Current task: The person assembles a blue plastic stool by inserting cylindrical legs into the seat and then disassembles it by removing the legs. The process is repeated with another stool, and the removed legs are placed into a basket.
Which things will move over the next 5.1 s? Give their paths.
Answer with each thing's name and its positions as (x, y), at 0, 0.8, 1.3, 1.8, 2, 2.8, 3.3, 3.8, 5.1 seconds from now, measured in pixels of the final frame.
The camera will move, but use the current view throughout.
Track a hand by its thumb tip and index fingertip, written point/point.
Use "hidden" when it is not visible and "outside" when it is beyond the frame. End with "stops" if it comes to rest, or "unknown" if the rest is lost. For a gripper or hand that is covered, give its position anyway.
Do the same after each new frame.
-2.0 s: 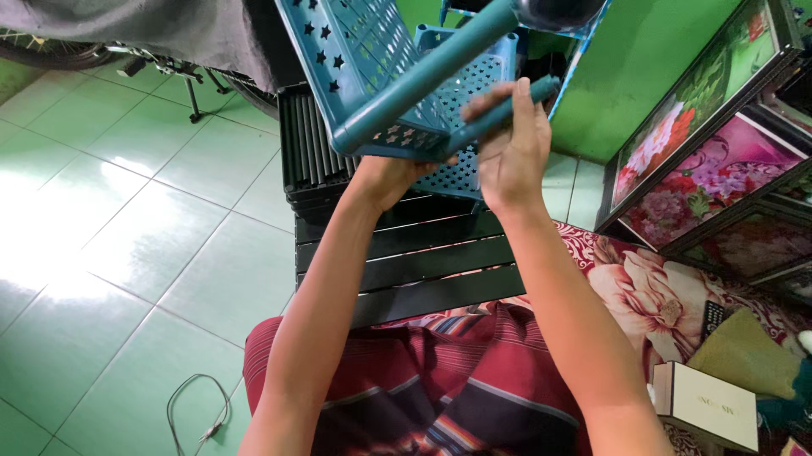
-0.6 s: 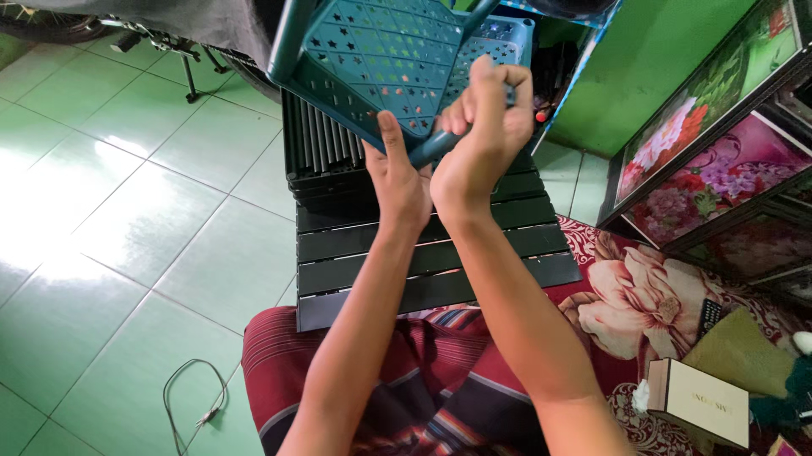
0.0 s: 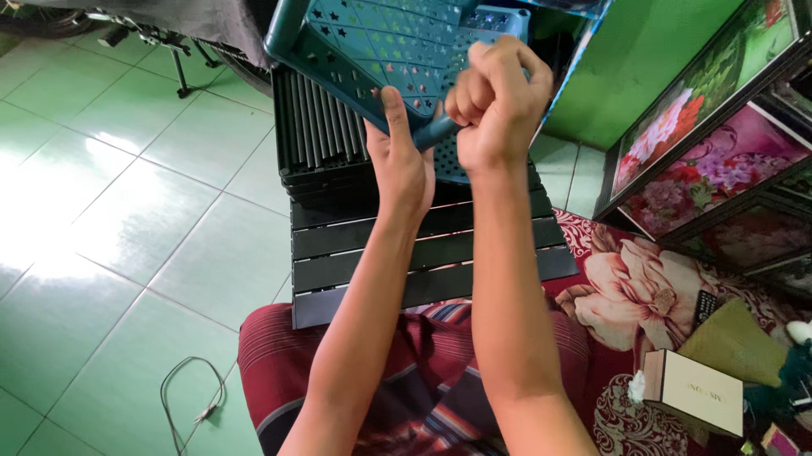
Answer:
blue perforated plastic tray (stool seat): (374, 53) (397, 52) (393, 51) (396, 53) (384, 49) (385, 54) (364, 53) (298, 64) (296, 58)
blue cylindrical leg: (467, 111) (498, 101) (494, 92) (498, 77) (488, 75) (487, 73) (528, 53) (415, 75) (415, 75)
blue cylindrical leg: (478, 8) (480, 16) hidden hidden hidden hidden hidden hidden (437, 91)
blue cylindrical leg: (288, 23) (321, 15) (310, 17) (308, 34) (304, 29) (308, 32) (248, 39) (183, 47) hidden
left hand: (387, 99)/(395, 85) (411, 94)/(420, 79) (403, 84)/(419, 70) (405, 93)/(432, 94) (412, 83)/(435, 81) (412, 85)/(431, 80) (337, 65)/(373, 58) (257, 108)/(301, 81) (369, 108)/(371, 94)
right hand: (483, 49)/(501, 92) (487, 59)/(490, 87) (472, 60)/(487, 88) (482, 64)/(509, 86) (509, 38)/(496, 40) (474, 19)/(481, 57) outside/(558, 21) (485, 58)/(500, 47) (481, 46)/(460, 65)

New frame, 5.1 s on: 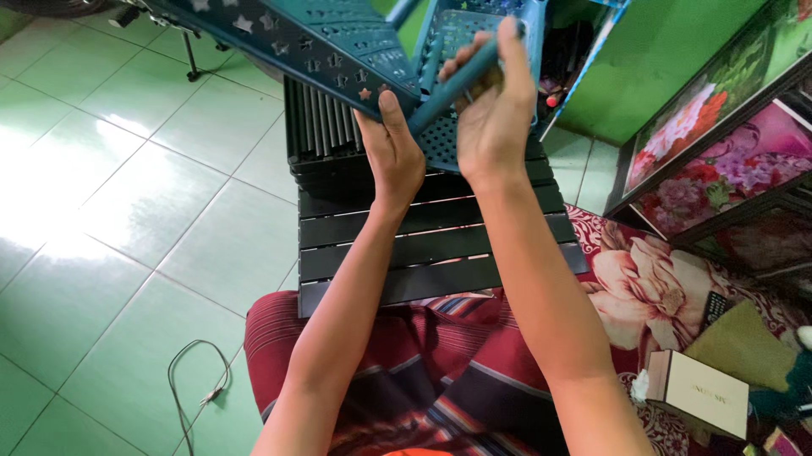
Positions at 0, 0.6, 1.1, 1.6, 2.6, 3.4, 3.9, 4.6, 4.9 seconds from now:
blue perforated plastic tray (stool seat): (317, 44) (358, 50) (354, 42) (363, 46) outside outside (202, 26) (237, 79) (306, 105)
blue cylindrical leg: (459, 81) (469, 94) (444, 73) (439, 91) (429, 85) (408, 88) (337, 133) (342, 184) (377, 260)
blue cylindrical leg: (401, 11) (435, 23) (403, 23) (424, 33) (431, 35) (397, 66) (357, 80) (390, 113) (443, 185)
left hand: (388, 96)/(390, 83) (389, 92)/(399, 79) (365, 69)/(374, 53) (366, 61)/(376, 45) (366, 36)/(379, 28) (348, 41)/(357, 46) (236, 121)/(238, 103) (253, 172)/(252, 140) (297, 217)/(302, 188)
right hand: (506, 35)/(484, 54) (481, 60)/(503, 84) (484, 33)/(480, 46) (463, 29)/(494, 84) (421, 97)/(443, 73) (403, 99)/(420, 81) (512, 90)/(557, 49) (515, 117)/(535, 74) (513, 124)/(537, 76)

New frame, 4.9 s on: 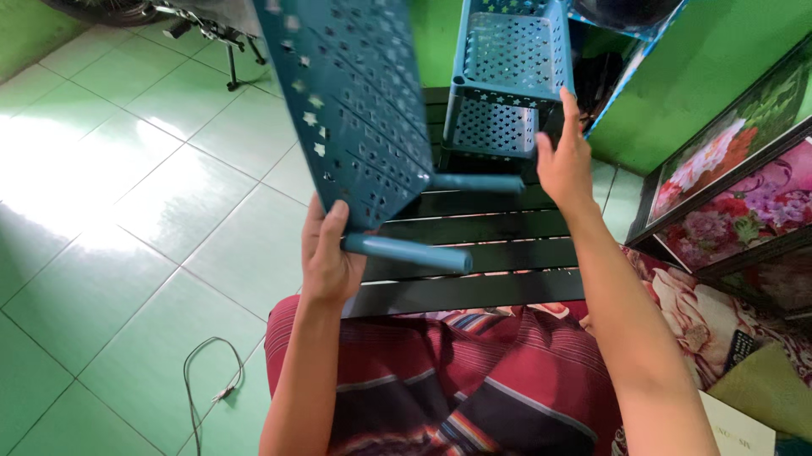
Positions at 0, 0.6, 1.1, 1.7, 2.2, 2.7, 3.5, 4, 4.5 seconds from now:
blue perforated plastic tray (stool seat): (355, 101) (302, 100) (243, 107) (498, 147) (547, 184) (541, 167) (539, 170) stops
blue cylindrical leg: (409, 252) (365, 250) (330, 255) (469, 271) (509, 214) (505, 211) (500, 201) stops
blue cylindrical leg: (477, 184) (455, 163) (409, 162) (575, 261) (602, 264) (599, 258) (590, 259) (582, 258) (582, 252)
blue cylindrical leg: hidden hidden hidden (618, 48) (632, 139) (625, 132) (625, 131) (628, 132) (620, 122)
left hand: (338, 206)/(343, 179) (298, 203)/(304, 174) (259, 219)/(267, 190) (439, 211)/(456, 196) (495, 197)/(508, 200) (479, 190)/(496, 200) (464, 183)/(485, 205) (464, 182)/(488, 204) (463, 184)/(493, 201)
right hand: (542, 134)/(569, 88) (481, 136)/(503, 91) (430, 113)/(448, 67) (634, 190)/(592, 184) (653, 232)/(621, 218) (511, 214)/(540, 205) (484, 205)/(486, 199) (478, 203)/(491, 211) (483, 205)/(489, 200)

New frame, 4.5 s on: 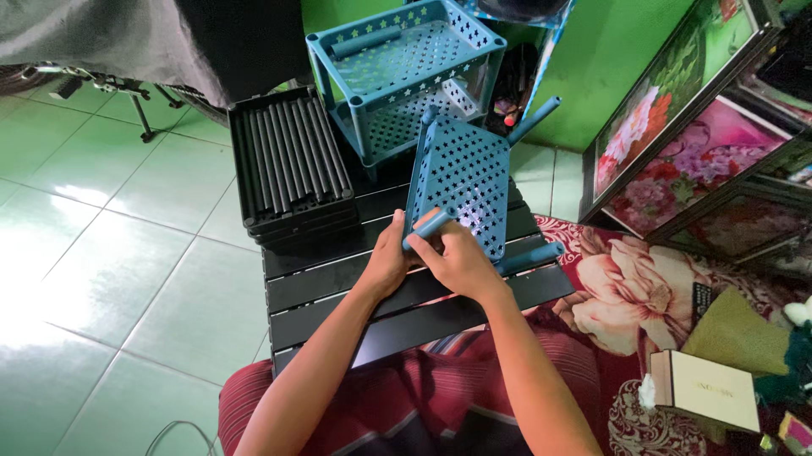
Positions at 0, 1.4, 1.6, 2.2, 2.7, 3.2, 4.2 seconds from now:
blue perforated plastic tray (stool seat): (463, 184) (461, 182) (467, 184) (462, 202) (456, 201) (463, 198) (470, 191)
blue cylindrical leg: (430, 227) (422, 226) (412, 222) (443, 71) (375, 66) (392, 65) hidden
blue cylindrical leg: (529, 258) (534, 265) (529, 271) (517, 279) (512, 280) (505, 283) (462, 232)
blue cylindrical leg: (534, 120) (537, 132) (544, 138) (561, 125) (551, 122) (556, 139) (582, 192)
left hand: (395, 214)/(430, 223) (387, 212)/(420, 221) (390, 210)/(422, 225) (395, 214)/(420, 225) (393, 213)/(420, 224) (398, 218)/(410, 208) (414, 220)/(433, 222)
right hand: (413, 240)/(420, 231) (407, 238)/(413, 228) (401, 238)/(403, 226) (444, 87)/(449, 92) (401, 63)/(389, 56) (574, 183)/(570, 178) (442, 229)/(439, 227)

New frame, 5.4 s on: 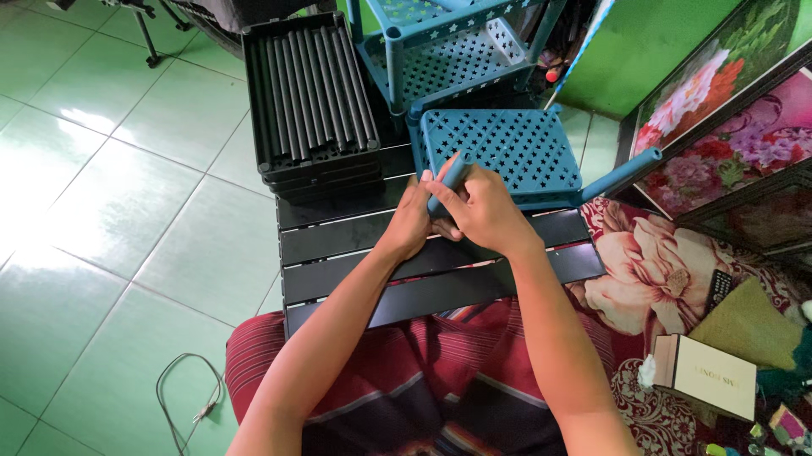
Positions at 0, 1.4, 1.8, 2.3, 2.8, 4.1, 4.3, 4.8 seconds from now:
blue cylindrical leg: (620, 175) (619, 162) (616, 170) (623, 189) (621, 202) (625, 196) (624, 194) (630, 198)
left hand: (423, 176)/(447, 177) (424, 175)/(441, 168) (430, 172)/(451, 177) (428, 185)/(443, 176) (428, 175)/(451, 176) (432, 181)/(445, 187) (432, 182)/(443, 189) (432, 191)/(444, 182)
right hand: (433, 185)/(443, 191) (425, 177)/(445, 187) (434, 166)/(444, 170) (414, 163)/(435, 188) (438, 170)/(438, 165) (418, 192)/(455, 169) (416, 172)/(442, 178) (412, 184)/(436, 194)

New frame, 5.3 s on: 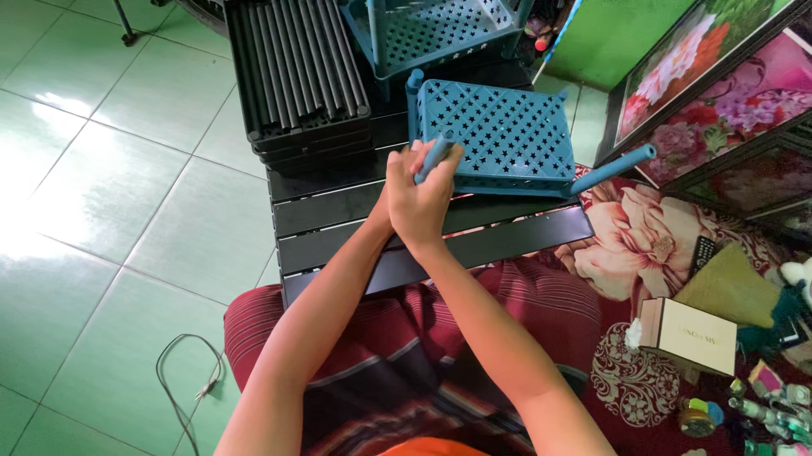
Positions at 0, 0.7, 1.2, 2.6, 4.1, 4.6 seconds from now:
blue perforated plastic tray (stool seat): (495, 137) (498, 141) (502, 141) (499, 148) (515, 141) (527, 134)
blue cylindrical leg: (433, 158) (429, 141) (435, 146) outside hidden hidden
blue cylindrical leg: (613, 170) (612, 167) (614, 179) (648, 170) (635, 190) (509, 173)
left hand: (439, 155)/(437, 167) (412, 157)/(420, 161) (417, 144)/(438, 155) (418, 145)/(442, 160) (386, 131)/(431, 142) (446, 162)/(475, 174)
right hand: (395, 154)/(423, 150) (399, 135)/(422, 159) (412, 136)/(442, 124) outside (690, 154)/(646, 177) (505, 156)/(497, 166)

